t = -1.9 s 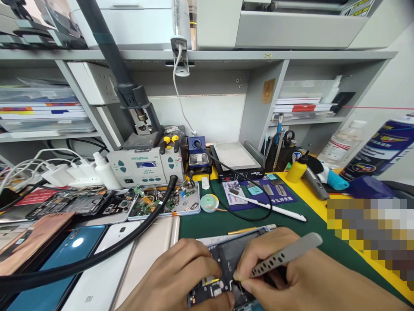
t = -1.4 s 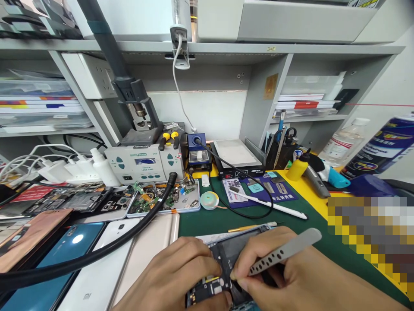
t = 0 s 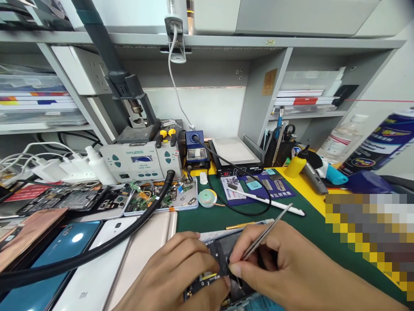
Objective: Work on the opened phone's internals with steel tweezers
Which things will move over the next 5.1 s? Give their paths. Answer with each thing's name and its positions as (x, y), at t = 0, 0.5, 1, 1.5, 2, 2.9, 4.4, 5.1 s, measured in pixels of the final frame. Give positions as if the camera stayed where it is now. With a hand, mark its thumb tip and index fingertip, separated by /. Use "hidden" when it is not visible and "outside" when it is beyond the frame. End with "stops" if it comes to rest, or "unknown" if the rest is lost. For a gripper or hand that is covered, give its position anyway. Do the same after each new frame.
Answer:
steel tweezers: (260, 239) (260, 228) (272, 267) (274, 264) (282, 221) (259, 246) (269, 213) (268, 222)
opened phone with exposed board: (229, 266) (239, 266) (239, 264) (238, 266) (244, 269) (232, 269) (236, 272) (232, 271)
left hand: (209, 289)/(232, 289) (227, 275)/(231, 294) (222, 269)/(229, 290) (223, 266)/(229, 289) (225, 273)/(231, 291) (213, 298)/outside (204, 293)/(215, 269) (187, 276)/(212, 274)
right hand: (236, 262)/(240, 275) (240, 254)/(242, 265) (242, 285)/(237, 293) (238, 278)/(237, 286) (241, 249)/(248, 258) (241, 269)/(241, 283) (239, 229)/(244, 241) (235, 240)/(237, 246)

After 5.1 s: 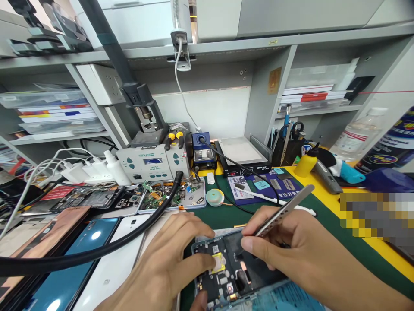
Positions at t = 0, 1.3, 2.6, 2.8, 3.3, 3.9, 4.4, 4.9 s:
steel tweezers: (275, 219) (269, 252) (274, 231) (271, 227) (277, 211) (275, 216) (271, 229) (275, 221)
left hand: (197, 268)/(220, 267) (204, 288)/(220, 240) (198, 289)/(215, 242) (197, 290)/(215, 241) (195, 288)/(209, 233) (204, 288)/(215, 235) (203, 289)/(216, 232) (200, 286)/(215, 237)
right hand: (242, 237)/(244, 243) (227, 259)/(225, 269) (231, 241)/(230, 252) (232, 238)/(230, 245) (247, 222)/(251, 238) (249, 231)/(255, 247) (250, 239)/(259, 259) (240, 236)/(250, 245)

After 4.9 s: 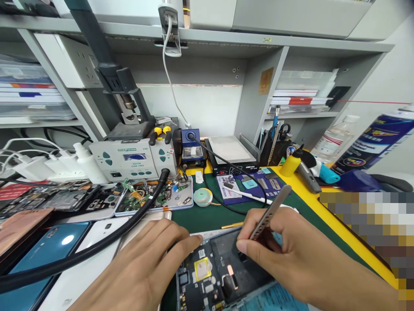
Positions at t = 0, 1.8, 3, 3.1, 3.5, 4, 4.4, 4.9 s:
steel tweezers: (264, 222) (267, 261) (259, 256) (258, 256) (255, 234) (251, 231) (254, 235) (261, 239)
opened phone with exposed board: (225, 269) (223, 273) (223, 272) (223, 271) (226, 272) (227, 280) (224, 288) (222, 292)
left hand: (183, 296)/(201, 241) (167, 306)/(203, 246) (178, 305)/(205, 241) (174, 310)/(203, 245) (183, 303)/(204, 240) (205, 283)/(217, 274) (199, 274)/(216, 270) (193, 272)/(217, 275)
right hand: (228, 239)/(238, 248) (231, 290)/(229, 307) (236, 287)/(233, 308) (232, 287)/(232, 308) (222, 269)/(230, 265) (221, 251)/(233, 262) (219, 254)/(229, 265) (221, 270)/(228, 266)

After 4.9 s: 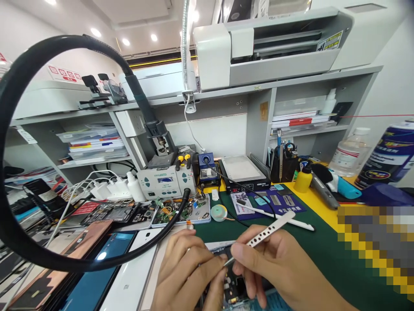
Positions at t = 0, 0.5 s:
steel tweezers: (257, 239) (266, 243)
left hand: (211, 266)/(227, 265) (215, 274)/(230, 272)
right hand: (227, 255)/(236, 261) (236, 258)/(234, 267)

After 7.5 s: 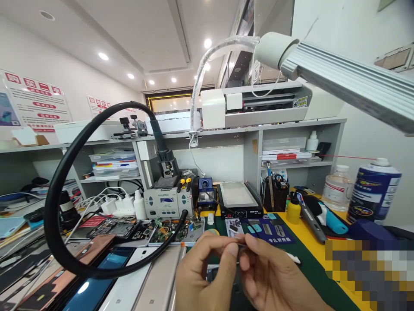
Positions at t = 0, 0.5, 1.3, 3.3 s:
steel tweezers: (246, 246) (274, 240) (266, 233) outside
opened phone with exposed board: (234, 289) (234, 289) (234, 289) (216, 280)
left hand: (234, 243)/(241, 246) (212, 231)/(216, 243) (208, 260)/(204, 279) outside/(201, 265)
right hand: (243, 235)/(238, 243) (243, 228)/(237, 244) (242, 227)/(245, 245) (240, 294)/(240, 303)

